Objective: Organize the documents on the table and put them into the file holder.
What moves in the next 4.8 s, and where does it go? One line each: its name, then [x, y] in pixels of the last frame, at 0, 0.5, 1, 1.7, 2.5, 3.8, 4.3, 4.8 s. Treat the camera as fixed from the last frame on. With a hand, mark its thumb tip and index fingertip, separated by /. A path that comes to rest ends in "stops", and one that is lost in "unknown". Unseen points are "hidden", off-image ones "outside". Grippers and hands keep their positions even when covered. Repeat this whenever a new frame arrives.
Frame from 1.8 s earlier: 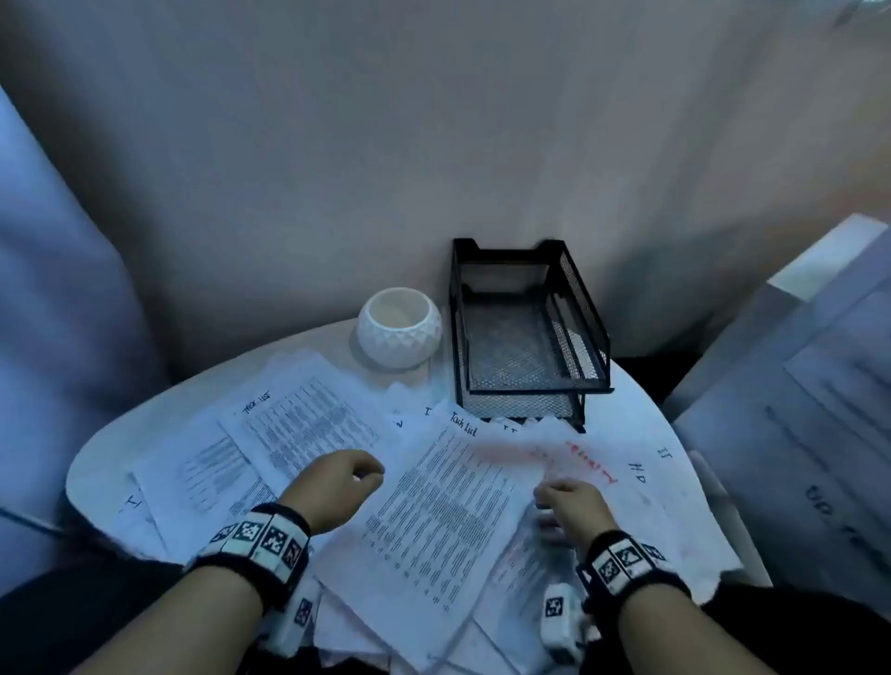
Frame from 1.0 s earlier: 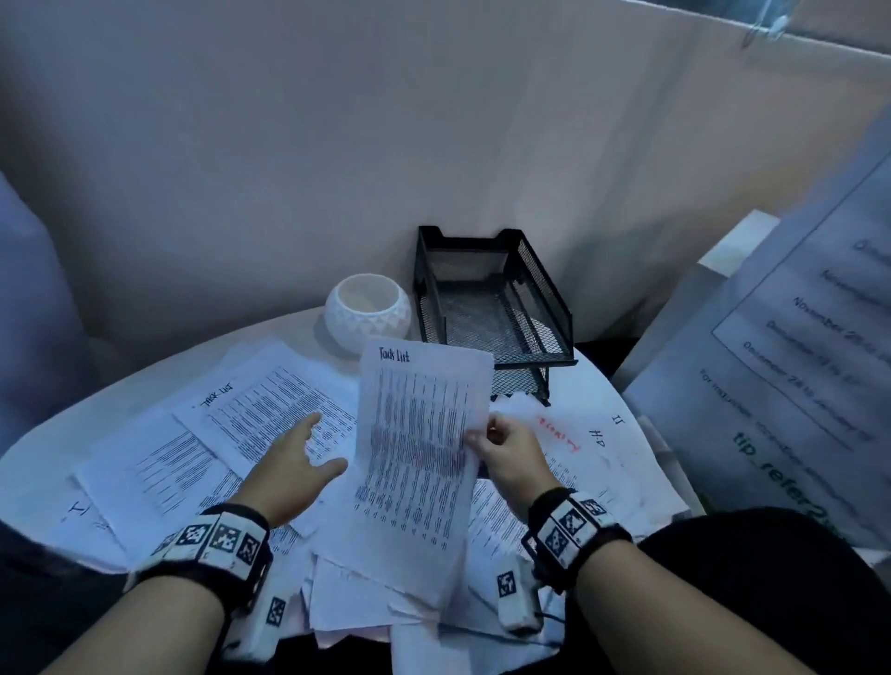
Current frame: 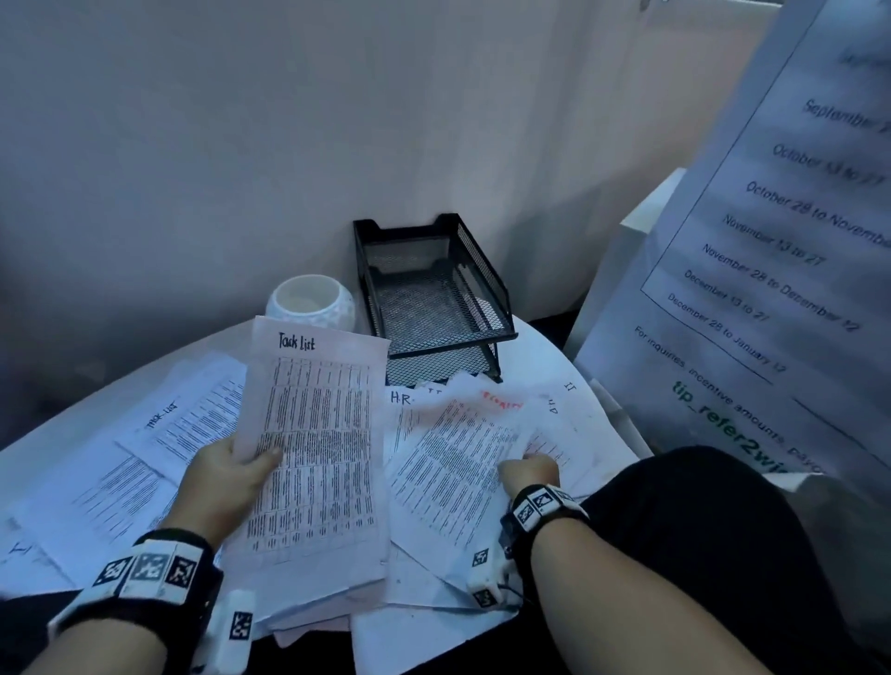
printed sheet headed Task list: [312, 459] [245, 447] [270, 441] hidden hidden hidden hidden hidden
printed sheet with red heading: [457, 480] [380, 439] [372, 410] [305, 464] [279, 472] hidden hidden hidden
printed sheet headed HR: [401, 431] [401, 431] [401, 431] [401, 431] [367, 500] [255, 476] [261, 456] [265, 444]
left hand: [279, 453]/[266, 474] [194, 451]/[209, 463] [259, 423]/[272, 427] [294, 440]/[287, 443] [259, 454]/[254, 469] [314, 455]/[309, 450] unknown
right hand: [505, 471]/[509, 473] [434, 400]/[424, 383] [458, 381]/[450, 373] [423, 426]/[426, 427] [423, 484]/[430, 481] [411, 448]/[411, 444] unknown

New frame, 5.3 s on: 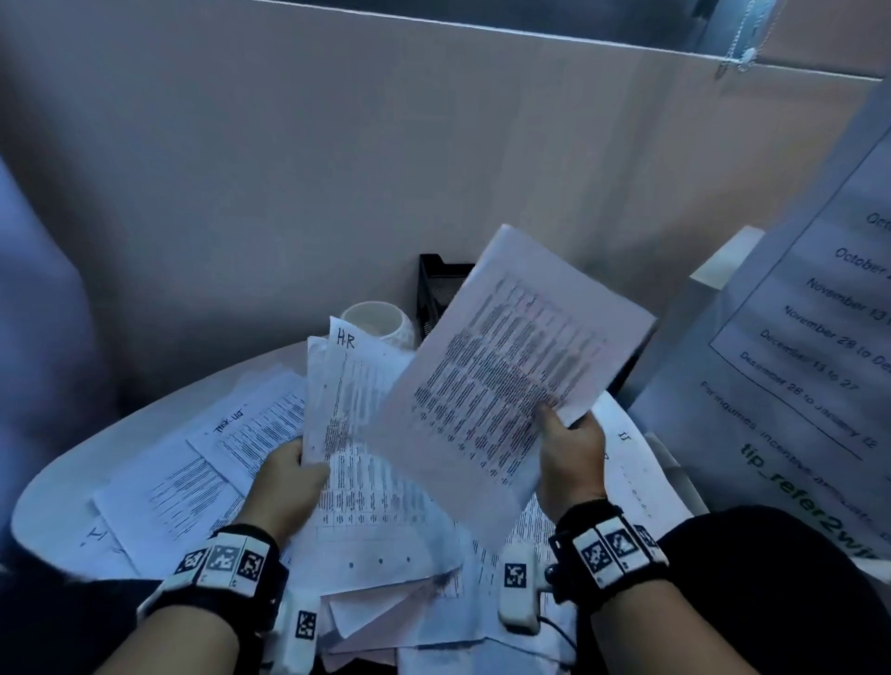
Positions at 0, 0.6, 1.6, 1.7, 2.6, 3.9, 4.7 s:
printed sheet headed HR: [365, 480] [366, 361] hidden hidden hidden hidden hidden
printed sheet without heading: [504, 383] [419, 485] [353, 460] [351, 459] hidden hidden hidden
printed sheet headed I.T: hidden hidden [472, 419] [472, 395] [426, 424] [362, 385] [491, 312]
left hand: [324, 470]/[332, 469] [367, 476]/[362, 480] [315, 451]/[319, 473] [321, 448]/[325, 471] [367, 437]/[369, 450] [323, 412]/[323, 391] [377, 484]/[371, 474]
right hand: [538, 406]/[540, 394] [478, 468]/[487, 473] [513, 401]/[521, 419] [534, 380]/[535, 396] [484, 427]/[486, 423] [456, 477]/[454, 463] [526, 373]/[525, 371]

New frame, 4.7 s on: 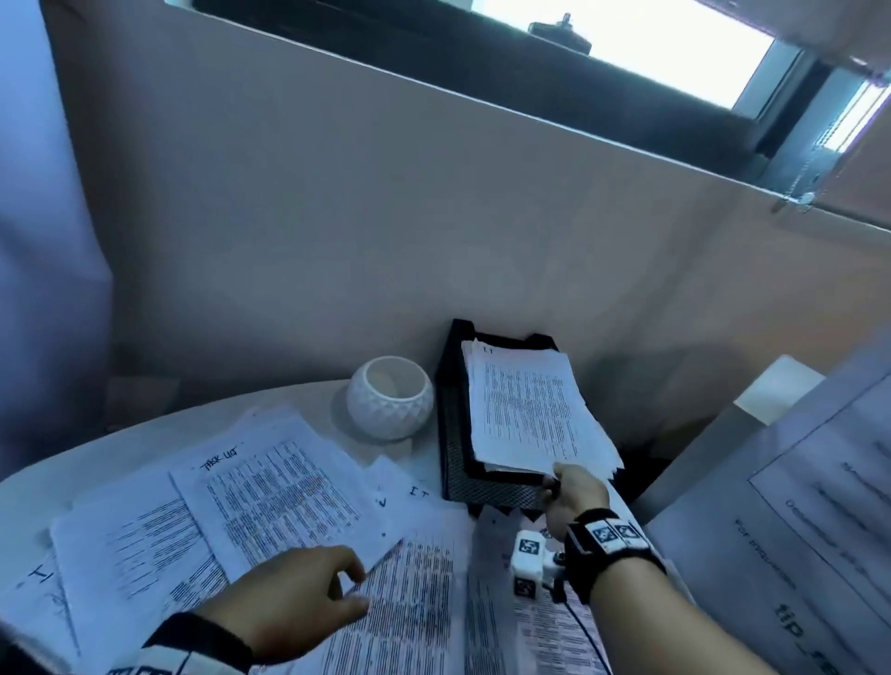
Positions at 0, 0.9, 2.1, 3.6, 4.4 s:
printed sheet headed ADMIN: [404, 605] [404, 605] [412, 624] [361, 580] hidden
printed sheet headed ADMIN: [490, 612] [490, 612] outside [537, 609] [434, 640]
left hand: [384, 595]/[376, 576] [366, 592]/[359, 568] [325, 542]/[315, 578] [290, 527]/[299, 537] [360, 557]/[358, 572]
right hand: [553, 474]/[552, 472] [510, 515]/[503, 512] [513, 627]/[526, 611] [565, 523]/[552, 521] [563, 608]/[571, 598]

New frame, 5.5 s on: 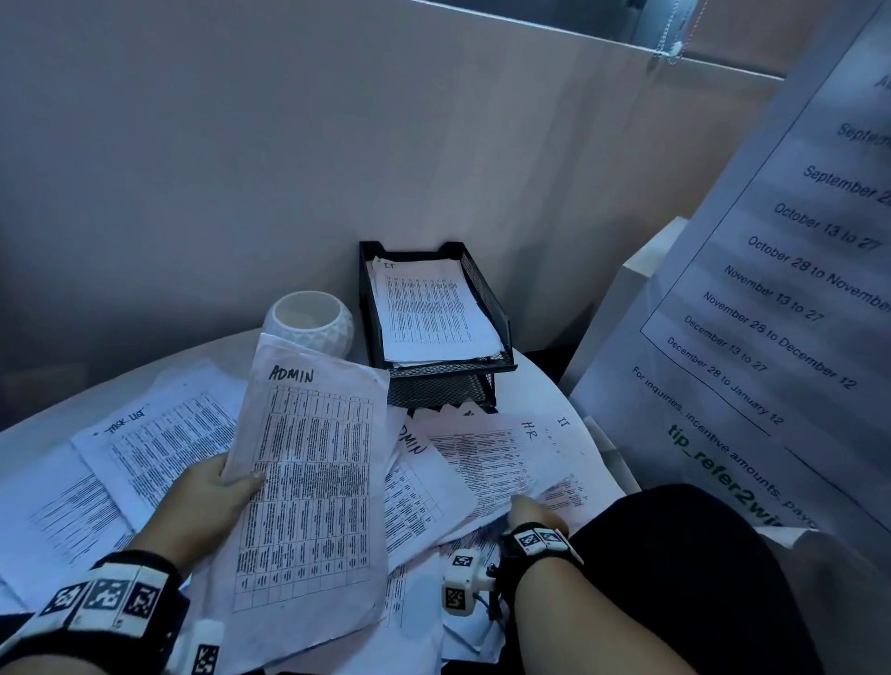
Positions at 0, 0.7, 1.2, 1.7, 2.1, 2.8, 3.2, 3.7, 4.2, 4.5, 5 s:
printed sheet headed ADMIN: [309, 498] [287, 484] [268, 382] hidden hidden hidden hidden hidden hidden hidden hidden
printed sheet headed HR: [487, 470] [372, 357] [233, 487] [279, 500] [260, 470] [223, 450] [239, 394] [245, 384] [235, 386] [221, 380] [172, 389]
printed sheet headed ADMIN: [415, 504] [415, 504] [415, 504] [415, 504] [404, 514] [392, 474] [360, 517] [321, 495] [318, 499] [311, 494] [278, 433]
printed sheet headed ADMIN: hidden hidden hidden [500, 476] [500, 476] [500, 476] [500, 476] [484, 492] [481, 486] [492, 459] [382, 403]
left hand: [263, 474]/[262, 492] [240, 459]/[242, 477] [266, 437]/[283, 456] [262, 465]/[266, 472] [227, 456]/[231, 472] [265, 453]/[272, 464] [318, 468]/[322, 470] [264, 469]/[269, 474] [262, 470]/[269, 477] [256, 466]/[263, 470] [258, 455]/[265, 455]
right hand: [516, 502]/[517, 512] [510, 347]/[519, 354] [447, 397]/[446, 407] [433, 461]/[442, 448] [440, 500]/[445, 500] [467, 388]/[469, 386] [440, 443]/[438, 432] [508, 503]/[533, 512] [520, 486]/[512, 504] [538, 423]/[525, 430] [481, 365]/[468, 364]

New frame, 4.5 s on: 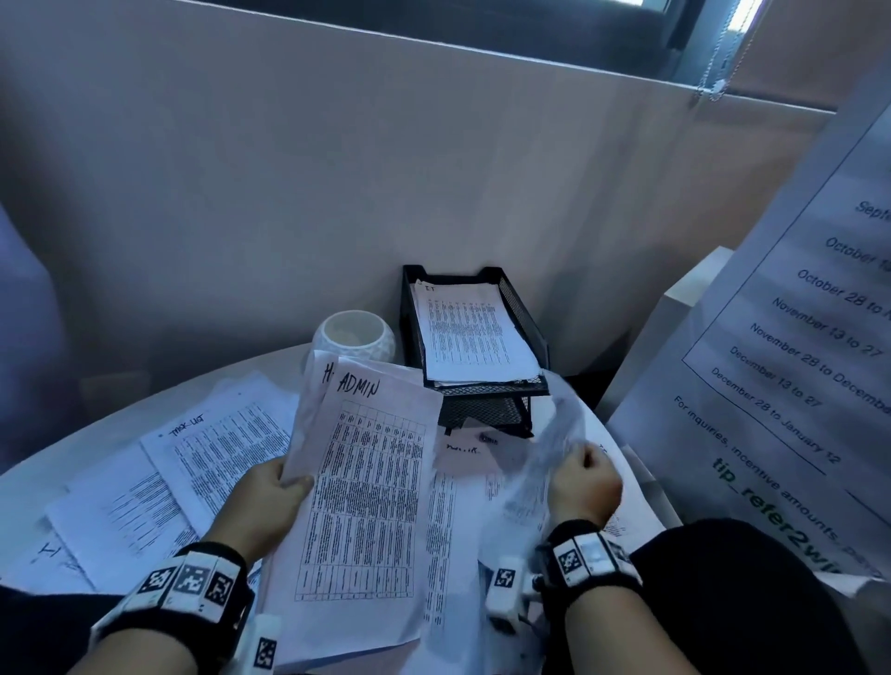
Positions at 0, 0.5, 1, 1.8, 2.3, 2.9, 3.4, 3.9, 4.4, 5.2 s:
printed sheet headed HR: [317, 390] [297, 394] hidden hidden hidden hidden hidden hidden hidden hidden
printed sheet headed ADMIN: [359, 504] [332, 443] hidden hidden hidden hidden hidden hidden hidden hidden
printed sheet headed ADMIN: [536, 480] [439, 418] [390, 470] [385, 462] [353, 420] [465, 338] [456, 322] [466, 330] stops
printed sheet headed I.T: [292, 523] [292, 523] [292, 523] [292, 523] [292, 523] [292, 523] [292, 523] [292, 523] [276, 496] [376, 503]
left hand: [312, 473]/[318, 477] [315, 462]/[321, 463] [357, 450]/[347, 453] [335, 466]/[334, 483] [316, 432]/[320, 447] [343, 462]/[342, 466] [334, 460]/[331, 464] [337, 464]/[335, 467] [333, 468]/[330, 469] [354, 486]/[341, 458]
right hand: [579, 448]/[566, 454] [527, 388]/[514, 386] [456, 449]/[449, 434] [441, 481]/[442, 467] [426, 502]/[421, 485] [511, 406]/[513, 390] [505, 364]/[495, 353] [455, 423]/[452, 421] [415, 452]/[435, 441] [472, 429]/[476, 429]

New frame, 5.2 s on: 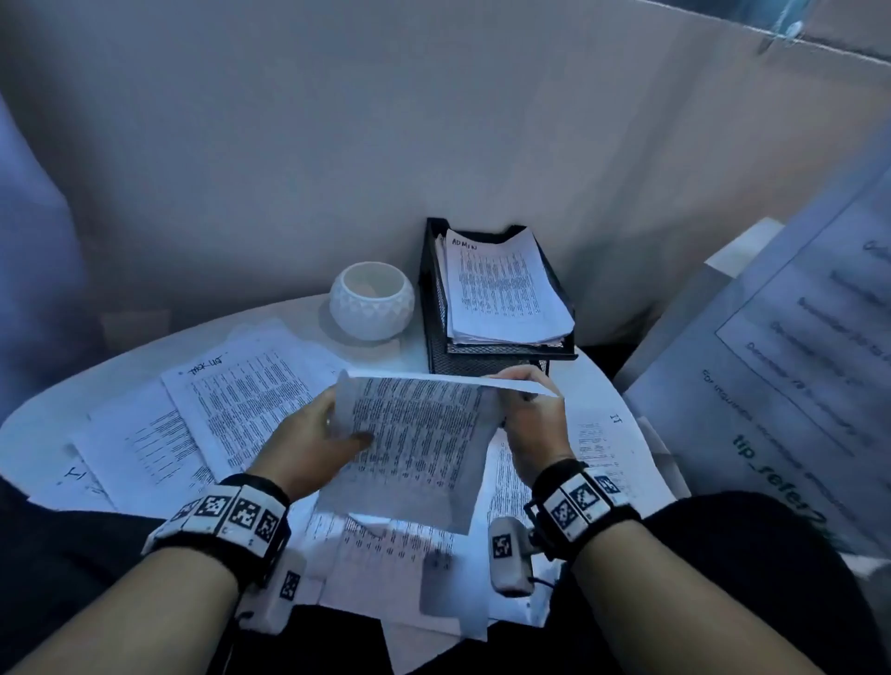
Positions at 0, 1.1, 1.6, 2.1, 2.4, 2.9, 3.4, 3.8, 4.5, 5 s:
printed sheet headed I.T: [418, 438] [366, 414] [354, 415] [344, 389] hidden hidden hidden hidden hidden hidden
printed sheet headed Tasklist: [508, 501] [507, 460] [551, 340] [419, 433] [413, 427] [377, 421] [364, 419] [348, 409] [400, 315] [378, 324]
printed sheet headed HR: [411, 564] [411, 564] [411, 564] [411, 564] [411, 564] [443, 523] [457, 489] [506, 357] [397, 451] [354, 446]
printed sheet with table: hidden hidden [416, 643] [416, 643] [416, 643] [416, 643] [416, 643] [416, 643] [416, 643] [445, 530]
left hand: [372, 433]/[359, 406] [317, 405]/[312, 433] [305, 405]/[302, 428] [345, 394]/[356, 412] [366, 427]/[362, 431] [325, 418]/[321, 438] [313, 416]/[310, 435] [299, 409]/[300, 429] [364, 416]/[358, 431] [326, 418]/[322, 435]
right hand: [494, 386]/[499, 386] [528, 424]/[532, 432] [614, 335]/[616, 344] [469, 421]/[468, 420] [461, 426]/[464, 422] [467, 482]/[493, 478] [503, 447]/[498, 470] [578, 340]/[566, 355] [466, 431]/[467, 431] [472, 485]/[480, 479]

